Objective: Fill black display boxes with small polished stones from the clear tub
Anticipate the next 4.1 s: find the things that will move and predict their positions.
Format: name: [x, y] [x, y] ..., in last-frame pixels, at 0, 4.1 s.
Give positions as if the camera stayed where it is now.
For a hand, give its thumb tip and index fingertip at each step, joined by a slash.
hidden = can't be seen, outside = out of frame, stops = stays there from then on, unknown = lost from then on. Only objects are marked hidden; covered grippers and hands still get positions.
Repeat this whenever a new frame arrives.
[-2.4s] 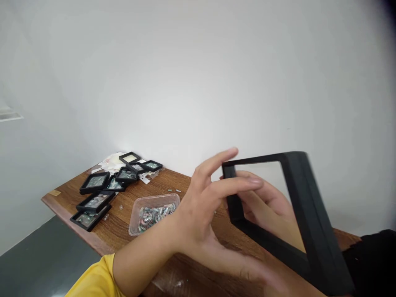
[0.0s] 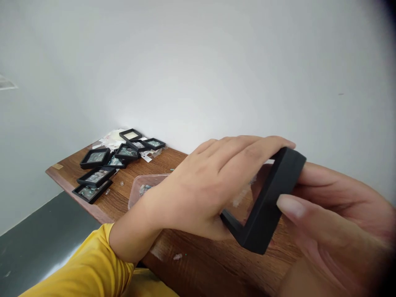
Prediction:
left hand: [276, 230]/[314, 159] [201, 270]/[215, 245]
right hand: [267, 199]/[248, 186] [161, 198]/[165, 198]

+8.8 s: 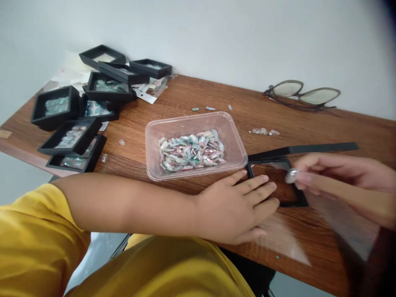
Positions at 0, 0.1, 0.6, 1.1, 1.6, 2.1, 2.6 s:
small silvery polished stone: [291, 176] [275, 182] [266, 176] [259, 173] stops
left hand: [266, 230]/[276, 200] [271, 232]/[278, 204] [272, 236]/[272, 215] [270, 235]/[273, 215] [296, 242]/[284, 231] [190, 141]/[203, 135] [207, 135]/[207, 137]
right hand: [293, 184]/[294, 182] [281, 188]/[284, 192] [272, 184]/[261, 174] [265, 177]/[266, 181] [267, 172]/[262, 174] [272, 172]/[267, 169] [273, 174]/[270, 170]

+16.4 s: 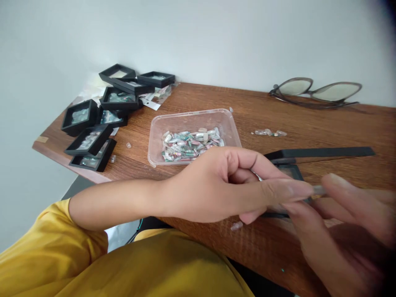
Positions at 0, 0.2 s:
slender blue-grey polished stone: [317, 191] [332, 202]
left hand: [320, 204]/[293, 204] [324, 210]/[300, 210]

